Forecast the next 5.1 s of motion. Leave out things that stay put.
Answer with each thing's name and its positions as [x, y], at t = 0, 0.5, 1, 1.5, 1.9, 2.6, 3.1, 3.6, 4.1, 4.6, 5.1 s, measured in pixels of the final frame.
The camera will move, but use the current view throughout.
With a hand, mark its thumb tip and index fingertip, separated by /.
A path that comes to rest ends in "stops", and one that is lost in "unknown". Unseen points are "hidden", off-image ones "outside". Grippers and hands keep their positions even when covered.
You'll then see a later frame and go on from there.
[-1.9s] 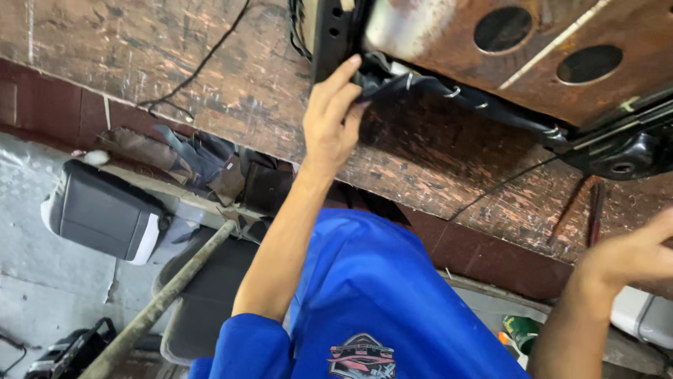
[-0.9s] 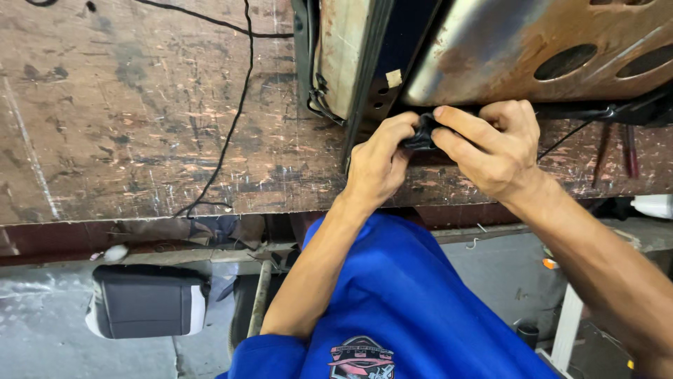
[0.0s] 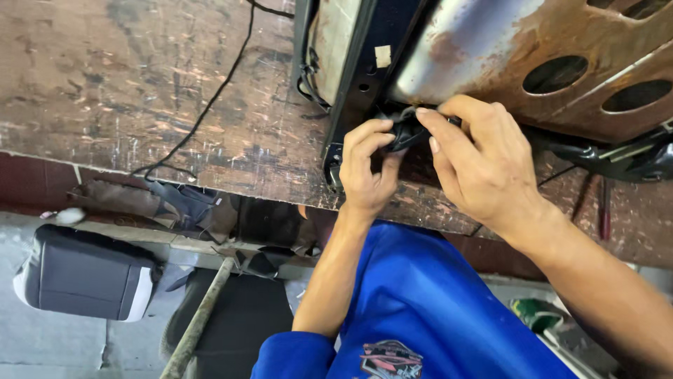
black leather seat cover edge: [412, 126] [399, 130] [395, 130] [406, 138] [421, 126] [429, 126] [427, 121] [424, 117] [421, 117] [417, 118] [412, 122]
left hand: [403, 145]/[388, 134] [394, 150]/[386, 127] [379, 147]/[374, 141] [392, 145]/[388, 128] [411, 143]/[403, 123] [431, 137]/[411, 120] [418, 124]/[410, 116] [430, 122]/[405, 106] [425, 132]/[404, 107] [408, 131]/[401, 103] [396, 136]/[400, 104]
right hand: [431, 140]/[419, 109] [426, 145]/[409, 112] [429, 138]/[414, 110] [426, 152]/[418, 128] [424, 148]/[435, 138] [437, 133]/[447, 110] [429, 139]/[432, 105] [432, 132]/[435, 107] [434, 126]/[434, 102] [428, 143]/[424, 110] [430, 160]/[422, 104]

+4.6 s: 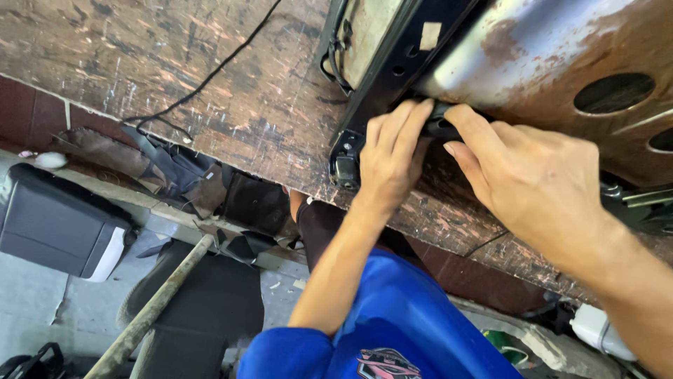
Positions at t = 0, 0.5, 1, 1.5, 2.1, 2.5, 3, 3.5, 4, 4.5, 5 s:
black leather seat cover edge: [442, 122] [435, 126] [431, 124] [455, 126] [448, 125] [488, 128] [449, 121] [450, 127] [475, 133] [518, 153] [547, 165]
left hand: [426, 136]/[426, 103] [412, 139]/[425, 104] [410, 133]/[414, 116] [448, 129]/[433, 112] [452, 131]/[433, 114] [444, 125]/[437, 104] [445, 123]/[438, 106] [440, 130]/[443, 111] [434, 133]/[418, 75] [409, 97]/outside [403, 96]/outside
right hand: [450, 150]/[455, 112] [446, 169]/[449, 109] [435, 147]/[455, 128] [491, 147]/[498, 117] [475, 145]/[473, 109] [477, 136]/[457, 111] [478, 141]/[479, 117] [453, 130]/[471, 114] [504, 134]/[533, 143] [596, 233]/[617, 232] [429, 130]/[457, 79]

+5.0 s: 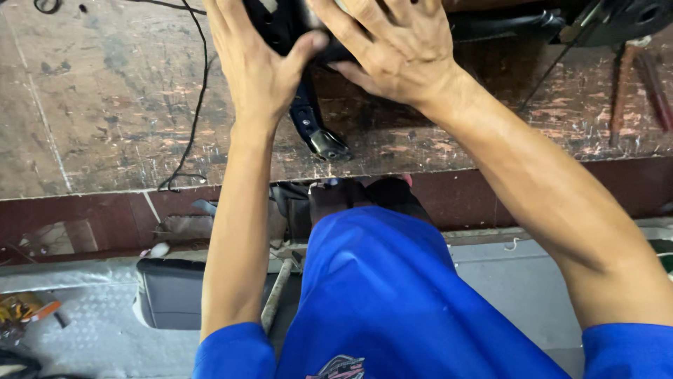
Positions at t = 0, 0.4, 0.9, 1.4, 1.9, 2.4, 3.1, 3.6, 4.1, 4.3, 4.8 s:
red-handled hog ring pliers: [636, 82] [636, 82] [636, 82] [643, 82] [626, 118] [426, 210] [338, 159] [317, 154] [321, 157] [316, 154] [316, 153]
black leather seat cover edge: [463, 29] [463, 23] [488, 25] [428, 44] [437, 25] [423, 21] [407, 22] [414, 25] [424, 26] [428, 29] [438, 27]
left hand: [324, 51]/outside [319, 63]/outside [342, 53]/outside [319, 75]/outside [342, 57]/outside [348, 61]/outside [339, 71]/outside [337, 78]/outside [338, 79]/outside [336, 82]/outside [268, 176]/[295, 175]
right hand: [357, 66]/[331, 8] [349, 60]/[331, 1] [345, 32]/outside [656, 69]/outside [611, 69]/[614, 82] [428, 186]/[418, 197] [321, 109]/[313, 138] [311, 95]/[302, 124] [328, 88]/[314, 124] [326, 82]/[311, 123] [320, 75]/[306, 120]

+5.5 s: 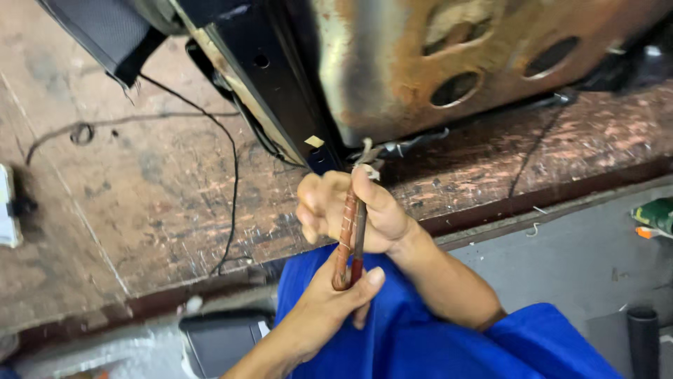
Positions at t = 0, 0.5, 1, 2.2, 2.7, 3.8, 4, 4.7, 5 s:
red-handled hog ring pliers: [355, 216] [353, 209] [350, 204] outside stops
thin black drawstring cord: [231, 142] [231, 142] [231, 142] [234, 143] [195, 104] [428, 161] [450, 150] [437, 176] [440, 171]
thin black drawstring cord: [536, 145] [536, 145] [536, 145] [522, 144] [528, 137] [654, 184] outside [590, 124] [580, 173]
left hand: [374, 271]/[364, 281] [355, 272]/[351, 286] [331, 271]/[312, 281] [270, 182]/[258, 175] [165, 85]/[110, 81] [565, 221]/[561, 205] [657, 203]/[645, 187] [553, 211]/[539, 210] [563, 217]/[550, 214]
right hand: [361, 174]/[334, 214] [365, 203]/[300, 196] [359, 216]/[314, 227] outside outside [632, 227]/[617, 207] [618, 250]/[618, 250] [577, 289]/[578, 271] outside

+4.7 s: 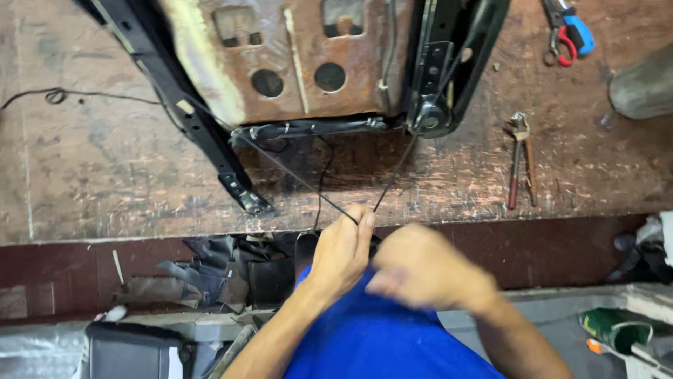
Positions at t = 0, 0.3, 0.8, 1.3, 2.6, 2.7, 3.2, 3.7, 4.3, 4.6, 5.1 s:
thin black drawstring cord: [284, 168] [299, 181] [275, 158] [307, 167] [199, 113] [216, 123] hidden hidden [298, 193] [284, 206] [287, 203]
thin black drawstring cord: [405, 158] [398, 202] [420, 152] [400, 157] [398, 180] [402, 176] [416, 182] [406, 190] [369, 204] [359, 186] [366, 193]
left hand: [369, 216]/[366, 218] [391, 232]/[389, 233] [376, 220]/[368, 220] [420, 280]/[416, 279] [330, 219]/[327, 217] [332, 224]/[330, 220] [368, 251]/[356, 255] [368, 242]/[363, 246] [351, 195]/[350, 205] [346, 214]/[349, 223] [353, 211]/[357, 215]
right hand: [377, 284]/[386, 273] [462, 131]/[437, 124] [420, 164]/[411, 158] [391, 184]/[383, 179] [361, 221]/[368, 234] [364, 220]/[365, 229] [430, 213]/[430, 198] [392, 217]/[389, 212] [352, 243]/[350, 239] [351, 212]/[347, 210] [361, 214]/[361, 215]

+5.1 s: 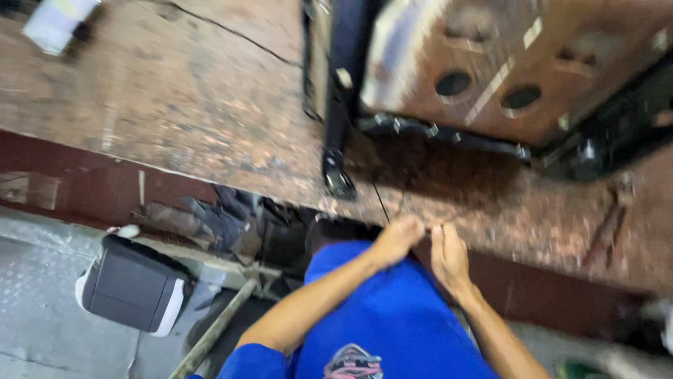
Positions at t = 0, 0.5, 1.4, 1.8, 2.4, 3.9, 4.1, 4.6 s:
thin black drawstring cord: [379, 198] [343, 120] [267, 11] [314, 30] [311, 20] [290, 34] [289, 28] [304, 24]
thin black drawstring cord: [463, 214] [526, 192] [502, 199] [525, 210] [519, 211] [495, 201] [503, 200] [505, 205]
left hand: [431, 223]/[431, 226] [476, 194]/[453, 191] [300, 164]/[284, 129] [482, 114]/[477, 117] [533, 92]/[526, 101] [534, 93]/[532, 84] [530, 98]/[528, 94] [540, 88]/[533, 89]
right hand: [436, 227]/[432, 226] [489, 232]/[507, 216] [571, 180]/[573, 181] [553, 110]/[571, 99] [563, 93]/[587, 83] [548, 80]/[555, 73] [543, 82]/[544, 80] [549, 83]/[551, 83]

